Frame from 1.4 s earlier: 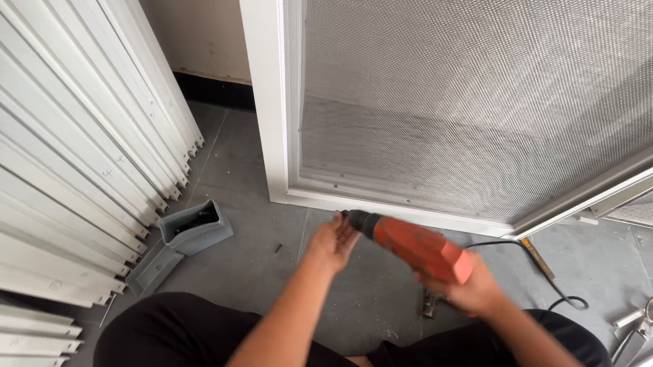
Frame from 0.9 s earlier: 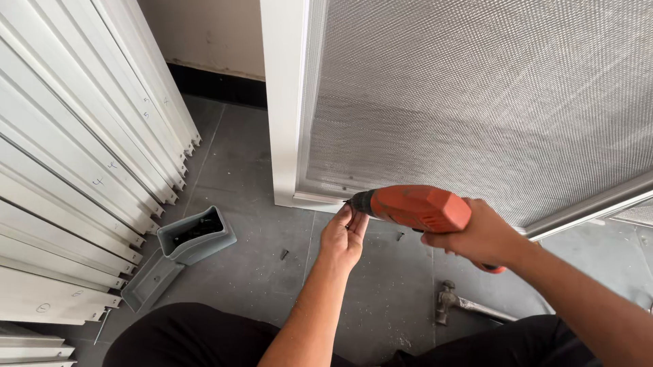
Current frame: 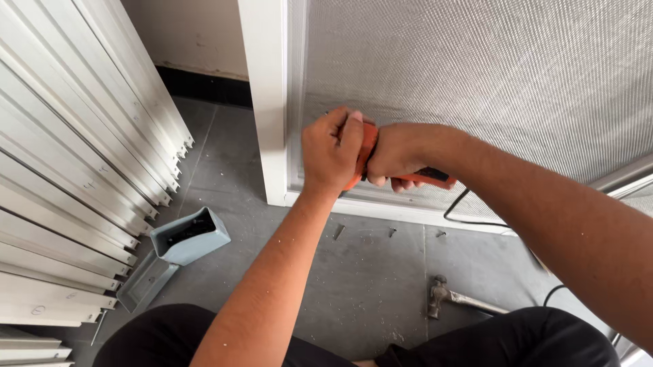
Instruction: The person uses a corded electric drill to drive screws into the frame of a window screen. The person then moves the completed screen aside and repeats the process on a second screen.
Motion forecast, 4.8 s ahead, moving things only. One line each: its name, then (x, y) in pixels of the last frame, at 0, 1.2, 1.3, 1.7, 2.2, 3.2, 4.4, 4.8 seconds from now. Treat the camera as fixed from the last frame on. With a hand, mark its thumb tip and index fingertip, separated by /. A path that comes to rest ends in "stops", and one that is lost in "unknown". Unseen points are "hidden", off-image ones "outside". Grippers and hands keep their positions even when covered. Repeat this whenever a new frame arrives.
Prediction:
orange corded electric drill: (365, 153) (364, 152) (364, 150) (363, 151) (361, 151) (357, 159) (435, 250) (437, 252)
grey plastic screw box with hinged lid: (188, 239) (188, 239) (188, 239) (188, 239) (188, 239) (188, 239) (229, 233) (276, 243)
bunch of black screws: (196, 228) (196, 228) (196, 228) (196, 228) (196, 228) (196, 228) (241, 230) (299, 244)
left hand: (356, 114)/(365, 129) (352, 120)/(363, 129) (351, 120)/(362, 128) (350, 120)/(361, 129) (347, 121)/(360, 129) (340, 125)/(350, 129) (206, 243)/(212, 208) (263, 246)/(291, 213)
right hand: (386, 186)/(394, 187) (389, 180)/(395, 182) (388, 181)/(394, 181) (387, 181)/(394, 181) (388, 180)/(394, 182) (379, 190)/(391, 189) (433, 283)/(434, 272) (434, 284)/(434, 272)

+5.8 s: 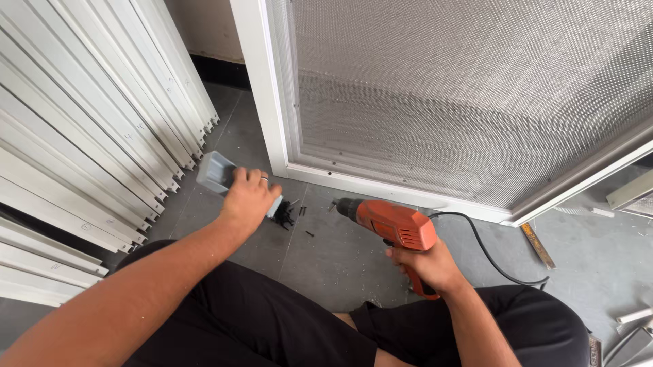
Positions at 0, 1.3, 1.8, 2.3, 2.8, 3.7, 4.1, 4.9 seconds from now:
orange corded electric drill: (395, 225) (399, 226) (414, 236) (418, 250) (431, 257) (481, 208) (473, 182) (461, 145)
grey plastic screw box with hinged lid: (253, 194) (224, 201) stops
black screw: hidden hidden hidden (335, 208) (342, 203) (403, 196) (399, 190) hidden
left hand: (257, 204)/(269, 187) (307, 226)/(298, 217) (325, 210)/(325, 208) (335, 210)/(340, 209) (338, 205)/(343, 206) (403, 199)/(407, 200) (402, 196)/(407, 195) (462, 113)/(462, 122)
right hand: (388, 253)/(394, 245) (389, 252)/(394, 249) (402, 264)/(406, 257) (408, 281)/(409, 260) (418, 289)/(420, 265) (480, 238)/(491, 226) (472, 211)/(471, 193) (464, 180)/(468, 182)

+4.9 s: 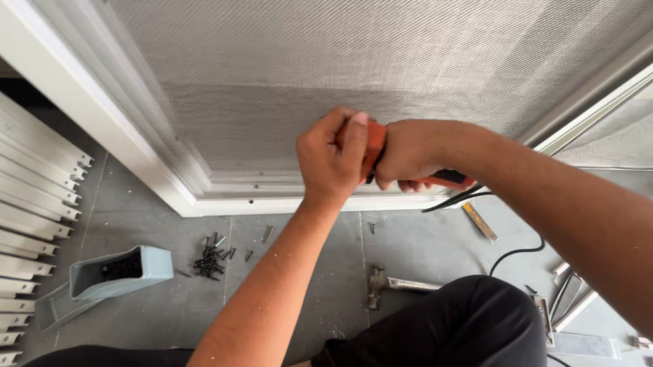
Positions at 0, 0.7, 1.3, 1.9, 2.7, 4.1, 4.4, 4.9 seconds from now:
orange corded electric drill: (373, 149) (364, 148) (360, 148) (354, 149) (388, 200) (509, 295) (531, 314) (560, 315)
black screw: hidden hidden hidden hidden hidden (370, 249) (390, 272) (417, 268)
left hand: (362, 116)/(367, 123) (346, 121)/(359, 127) (343, 124)/(354, 130) (338, 124)/(349, 130) (247, 190)/(250, 186) (361, 251)/(370, 248) (382, 270)/(391, 270) (410, 259)/(416, 267)
right hand: (388, 187)/(393, 186) (383, 187)/(393, 185) (382, 185)/(396, 185) (378, 182)/(393, 182) (414, 239)/(402, 214) (520, 342)/(501, 277) outside/(547, 344) outside/(582, 353)

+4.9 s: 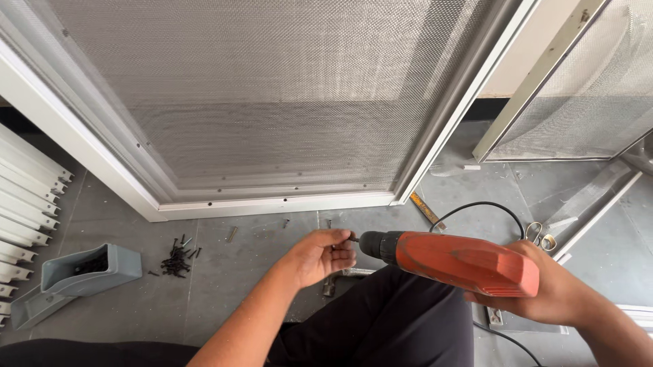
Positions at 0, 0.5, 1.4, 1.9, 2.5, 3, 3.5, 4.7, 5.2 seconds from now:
orange corded electric drill: (457, 263) (443, 224) (425, 153) (393, 124) (395, 116) (393, 111) stops
black screw: (352, 239) (368, 205) (362, 173) (353, 160) hidden hidden hidden hidden hidden
left hand: (345, 231)/(352, 238) (362, 203)/(369, 202) (363, 176)/(367, 179) (332, 151)/(337, 157) (394, 78)/(388, 91) (392, 77)/(389, 90) (391, 74)/(392, 86) (387, 74)/(389, 88) (385, 74)/(388, 86)
right hand: (472, 306)/(474, 294) (447, 255)/(456, 241) (433, 185)/(442, 174) (402, 152)/(405, 152) (397, 146)/(416, 147) (400, 145)/(418, 145) (402, 143)/(416, 145) stops

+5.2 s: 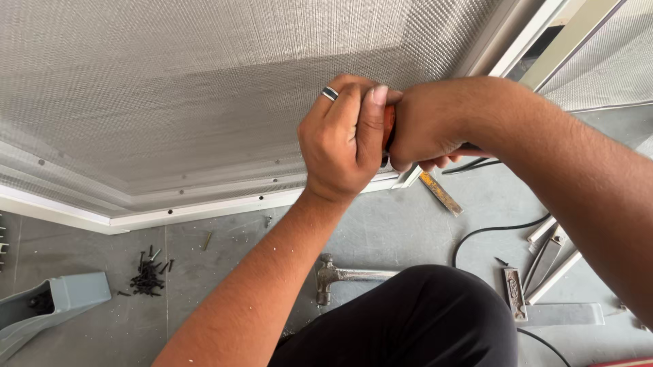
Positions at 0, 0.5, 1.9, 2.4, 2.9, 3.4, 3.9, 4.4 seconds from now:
orange corded electric drill: (389, 125) (387, 125) (387, 124) (385, 125) (381, 127) (357, 143) (358, 142) (360, 152)
left hand: (378, 85)/(384, 98) (377, 85)/(383, 99) (376, 82)/(381, 95) (371, 86)/(379, 98) (365, 98)/(372, 101) (336, 110)/(355, 110) (333, 116)/(353, 118) (334, 112)/(352, 118)
right hand: (406, 168)/(424, 169) (402, 169)/(421, 169) (400, 167)/(422, 166) (406, 162)/(421, 167) (410, 165)/(417, 165) (395, 177)/(410, 177) (401, 178)/(405, 175) (389, 187)/(397, 167)

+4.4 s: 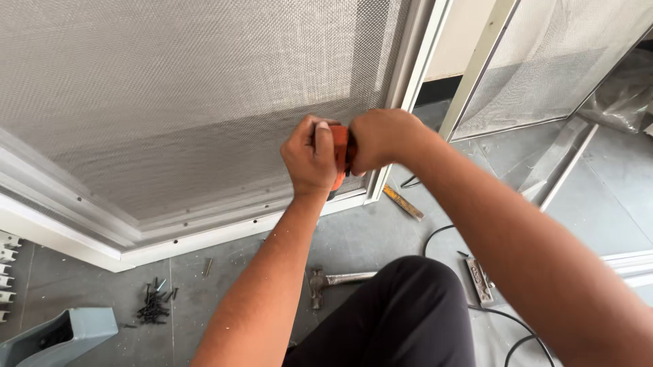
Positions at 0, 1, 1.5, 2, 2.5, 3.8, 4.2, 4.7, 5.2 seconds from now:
right hand: (364, 174)/(367, 160) (338, 234)/(336, 215) (340, 240)/(330, 218) (361, 176)/(366, 135) (357, 181)/(376, 164) (368, 176)/(371, 174) (369, 164)/(370, 167) stops

